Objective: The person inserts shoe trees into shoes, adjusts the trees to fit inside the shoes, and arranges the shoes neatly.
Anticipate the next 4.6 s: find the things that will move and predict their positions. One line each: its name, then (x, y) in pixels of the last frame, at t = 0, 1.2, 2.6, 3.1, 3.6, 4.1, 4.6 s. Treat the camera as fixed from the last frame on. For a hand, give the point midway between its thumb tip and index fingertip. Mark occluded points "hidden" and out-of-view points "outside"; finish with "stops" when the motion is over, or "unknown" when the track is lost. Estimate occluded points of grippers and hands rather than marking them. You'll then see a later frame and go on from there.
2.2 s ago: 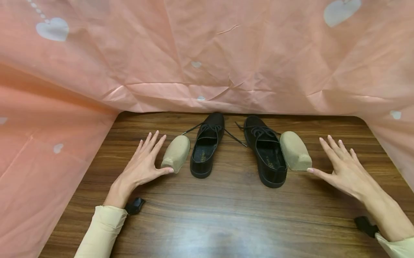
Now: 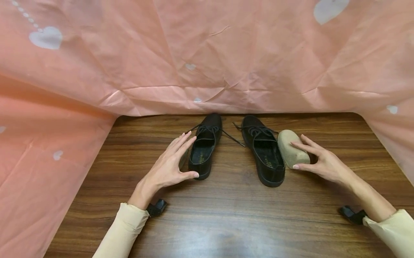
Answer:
beige shoe tree: (292, 148) (295, 148) (302, 143) (300, 145) (300, 148) (298, 150) (295, 157)
left hand: (201, 156) (217, 159) (240, 160) (250, 158) (254, 154) (256, 149) (260, 146)
right hand: (297, 155) (299, 153) (309, 150) (310, 151) (309, 154) (309, 156) (308, 161)

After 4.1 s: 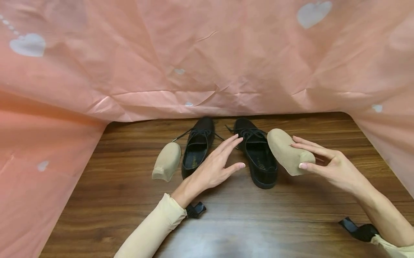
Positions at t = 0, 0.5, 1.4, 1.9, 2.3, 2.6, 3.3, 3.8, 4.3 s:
beige shoe tree: (289, 151) (286, 158) (283, 164) (279, 167) (277, 167) (275, 164) (270, 161) (267, 157) (265, 157)
black lace-up shoe: (257, 153) (257, 153) (257, 153) (254, 149) (255, 147) (256, 145) (255, 141) stops
left hand: (247, 151) (252, 148) (251, 142) (253, 139) stops
right hand: (300, 157) (299, 161) (294, 166) (290, 167) (289, 165) (286, 162) (280, 159) (275, 155) (274, 154)

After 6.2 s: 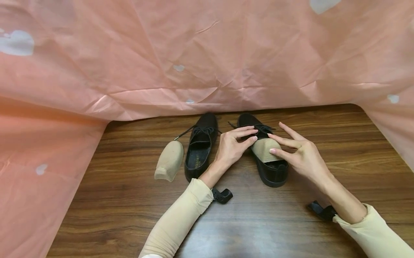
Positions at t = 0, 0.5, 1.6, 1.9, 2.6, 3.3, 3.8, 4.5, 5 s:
black lace-up shoe: (261, 137) (261, 137) (262, 149) stops
left hand: (261, 134) (262, 134) (262, 133) (263, 133) (261, 134) (263, 143) (264, 150) stops
right hand: (273, 143) (272, 144) (271, 139) (269, 138) (269, 137) (277, 141) (280, 149) (280, 154) (281, 155)

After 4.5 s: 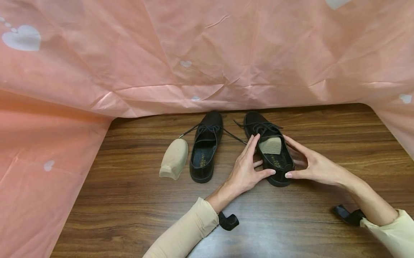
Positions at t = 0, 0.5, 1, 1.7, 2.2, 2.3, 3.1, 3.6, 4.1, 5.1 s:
beige shoe tree: (270, 145) (271, 145) (273, 144) (284, 143) (295, 144) (296, 143) (311, 143) (317, 141) (325, 141) (331, 138)
black lace-up shoe: (270, 150) (270, 149) (271, 148) (282, 147) (292, 147) (294, 146) (308, 146) (314, 145) (322, 144) (328, 142)
left hand: (271, 152) (270, 153) (272, 152) (282, 150) (293, 151) (293, 151) (309, 149) (315, 148) (322, 147) (329, 144)
right hand: (288, 154) (288, 155) (290, 154) (299, 155) (312, 156) (313, 156) (330, 155) (338, 152) (343, 151) (349, 148)

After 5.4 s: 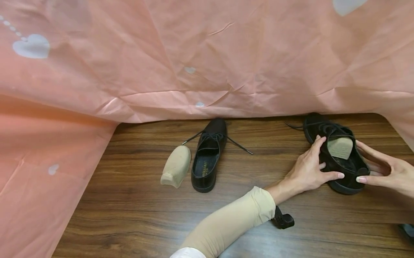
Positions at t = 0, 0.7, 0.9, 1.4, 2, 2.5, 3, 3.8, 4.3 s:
black lace-up shoe: (338, 152) (336, 152) (337, 152) (336, 152) (331, 153) (328, 151) stops
left hand: (339, 154) (338, 155) (337, 155) (338, 156) (335, 154) (330, 156) (325, 157) (317, 158) (309, 163)
right hand: (360, 159) (364, 158) (363, 158) (364, 158) (365, 157) (367, 153) (372, 150) (362, 160) (346, 169)

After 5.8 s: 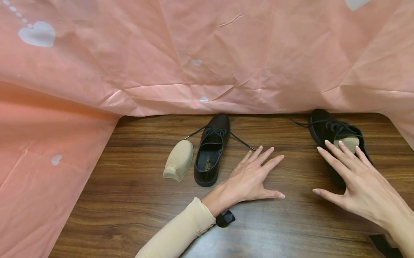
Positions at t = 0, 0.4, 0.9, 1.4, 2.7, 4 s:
left hand: (288, 175) (285, 179) (282, 186) (275, 186) (246, 170) (217, 163)
right hand: (320, 171) (313, 173) (303, 173) (294, 171) (278, 157) (253, 146)

